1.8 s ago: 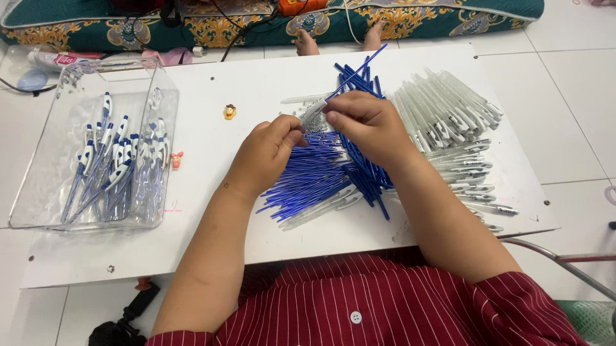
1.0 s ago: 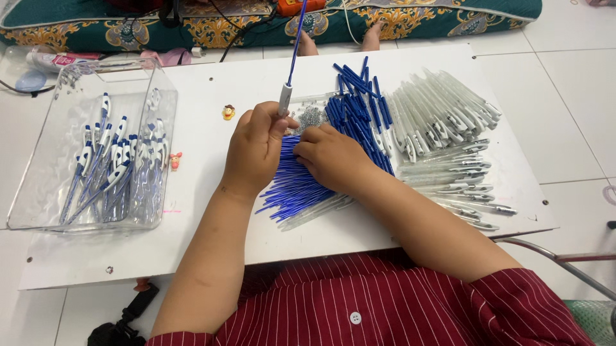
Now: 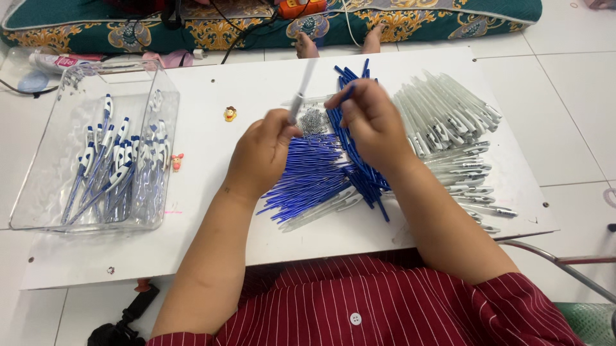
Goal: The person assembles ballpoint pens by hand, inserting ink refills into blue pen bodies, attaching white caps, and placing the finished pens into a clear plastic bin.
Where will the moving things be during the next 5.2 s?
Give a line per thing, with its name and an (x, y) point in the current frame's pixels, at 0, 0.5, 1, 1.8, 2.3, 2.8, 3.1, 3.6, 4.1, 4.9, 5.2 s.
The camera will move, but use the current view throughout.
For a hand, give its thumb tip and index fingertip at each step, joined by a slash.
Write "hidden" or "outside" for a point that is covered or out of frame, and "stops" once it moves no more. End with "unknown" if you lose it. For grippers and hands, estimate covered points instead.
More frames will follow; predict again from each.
clear pen barrel with white clip: (295, 111) (317, 131) (318, 128) (323, 132) (324, 133) (323, 131) (323, 129) (318, 126) stops
thin blue ink refill: (310, 72) (355, 81) (361, 77) (355, 88) hidden hidden hidden hidden hidden hidden hidden
left hand: (293, 125)/(295, 124) (309, 144)/(314, 145) (307, 144)/(314, 147) (308, 150)/(313, 152) (308, 150)/(314, 158) (310, 149)/(314, 156) (308, 148)/(314, 152) (301, 143)/(313, 145) (296, 136)/(308, 142) (298, 134)/(310, 139) (299, 131)/(310, 137)
right hand: (347, 102)/(339, 97) (357, 92)/(351, 89) (357, 89)/(352, 85) (348, 105)/(356, 84) (351, 106)/(364, 81) (349, 104)/(364, 84) (355, 102)/(368, 83) (350, 98)/(341, 95) (337, 111)/(328, 109) (338, 107)/(327, 116) (348, 103)/(335, 103)

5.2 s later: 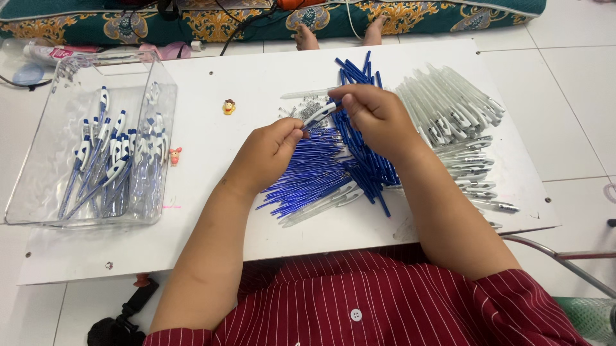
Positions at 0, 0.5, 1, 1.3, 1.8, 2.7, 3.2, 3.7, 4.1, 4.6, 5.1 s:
clear pen barrel with white clip: (316, 116) (316, 118) (317, 117) (310, 111) (259, 82) (178, 98) (130, 107) stops
clear pen barrel with white clip: hidden hidden hidden hidden hidden hidden hidden (349, 104) (315, 136) (293, 114) (299, 119)
left hand: (299, 125)/(311, 131) (300, 131)/(310, 133) (301, 127)/(310, 134) (295, 124)/(305, 134) (262, 107)/(268, 102) (135, 131)/(127, 121) (240, 130)/(244, 128) (308, 136)/(320, 109) (316, 133)/(321, 123) (292, 116)/(292, 112) (295, 122)/(299, 120)
right hand: (349, 96)/(336, 96) (340, 100)/(337, 106) (346, 94)/(339, 103) (352, 86)/(343, 90) (374, 71)/(371, 62) (397, 137)/(417, 132) (398, 140)/(412, 134) (352, 112)/(349, 118) (313, 121)/(315, 136) (335, 131)/(332, 127) (333, 115)/(327, 109)

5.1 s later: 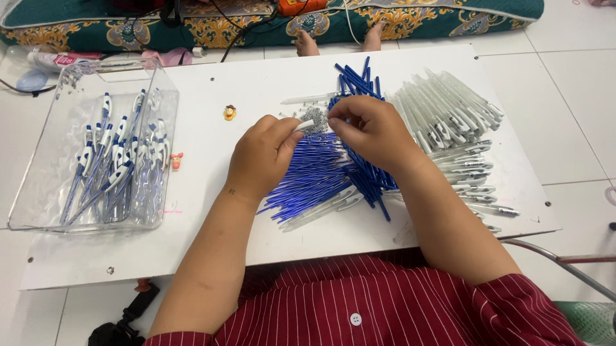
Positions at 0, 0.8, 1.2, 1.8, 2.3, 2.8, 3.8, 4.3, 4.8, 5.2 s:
clear pen barrel with white clip: (301, 126) (306, 133) (289, 120) (291, 123) (305, 131) (294, 127) (305, 135) (308, 137) (305, 144) (307, 143)
thin blue ink refill: hidden hidden hidden (337, 104) (347, 94) hidden hidden hidden hidden hidden
dark blue plastic pen tube: hidden hidden hidden hidden hidden hidden hidden (331, 125) (323, 138) (327, 137)
left hand: (298, 128)/(301, 126) (305, 135)/(311, 132) (287, 125)/(291, 124) (286, 124)/(294, 134) (303, 132)/(305, 144) (291, 128)/(296, 136) (302, 139)/(303, 148) (307, 140)/(313, 145) (308, 148)/(306, 147) (309, 150)/(303, 147)
right hand: (335, 122)/(329, 116) (320, 125)/(311, 119) (310, 167)/(304, 162) (334, 113)/(333, 114) (327, 113)/(328, 109) (334, 135)/(338, 134) (348, 155)/(353, 153) (335, 115)/(334, 122) (319, 124)/(312, 130) (330, 116)/(314, 118)

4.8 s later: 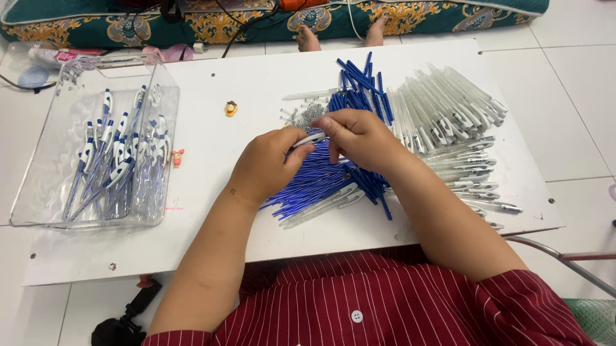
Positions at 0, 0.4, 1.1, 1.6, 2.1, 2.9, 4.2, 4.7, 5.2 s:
clear pen barrel with white clip: (307, 140) (309, 139) (309, 134) (310, 134) (310, 130) (313, 131) (311, 129) (310, 130) (128, 103)
dark blue plastic pen tube: (325, 134) (329, 133) (329, 124) (330, 126) (334, 120) (337, 119) (332, 121) hidden hidden
left hand: (310, 144)/(308, 143) (311, 146)/(305, 143) (302, 144)/(306, 140) (303, 145)/(309, 142) (302, 145)/(312, 131) (300, 144)/(314, 137) (300, 144)/(311, 134) (301, 145)/(310, 134) (127, 118)/(119, 93)
right hand: (322, 119)/(315, 126) (332, 112)/(316, 113) (336, 116)/(331, 125) (333, 117)/(328, 127) (345, 112)/(335, 114) (346, 106)/(336, 109) (339, 116)/(334, 114) (330, 113)/(330, 132) (413, 62)/(406, 69)

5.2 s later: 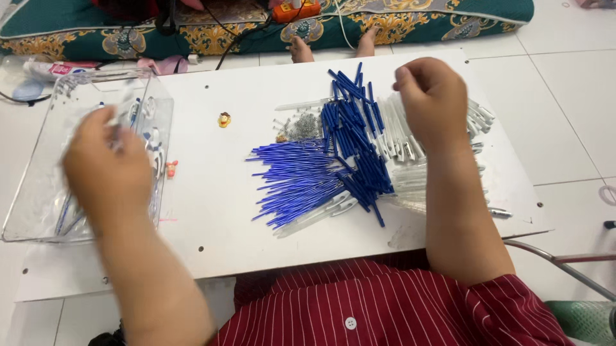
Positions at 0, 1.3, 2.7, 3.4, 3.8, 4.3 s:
clear pen barrel with white clip: hidden hidden (329, 119) (252, 123) (284, 122) (295, 132)
left hand: (121, 133)/(113, 108) (238, 144)/(244, 135) (317, 152)/(320, 115) (267, 113)/(266, 122) (291, 122)/(285, 118) (292, 132)/(294, 128)
right hand: (401, 72)/(395, 79) (438, 167)/(429, 153) (331, 96)/(332, 87) (307, 145)/(303, 132) (311, 140)/(312, 136) (324, 117)/(319, 120)

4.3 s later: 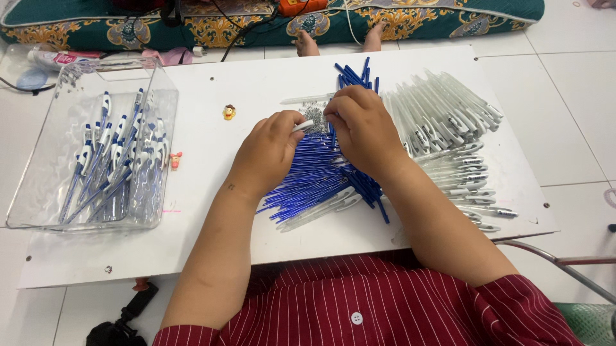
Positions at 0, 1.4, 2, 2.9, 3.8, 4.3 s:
clear pen barrel with white clip: (301, 126) (294, 114) (304, 126) stops
thin blue ink refill: hidden (364, 75) (359, 89) hidden hidden hidden
left hand: (299, 126)/(301, 122) (294, 118)/(298, 111) (305, 128)/(312, 122) (305, 125)/(306, 120) (311, 131)/(312, 124) (308, 131)/(312, 129)
right hand: (331, 112)/(326, 115) (354, 90)/(351, 85) (350, 92)/(354, 87) (343, 134)/(330, 136) (336, 131)/(327, 133) (331, 116)/(326, 111)

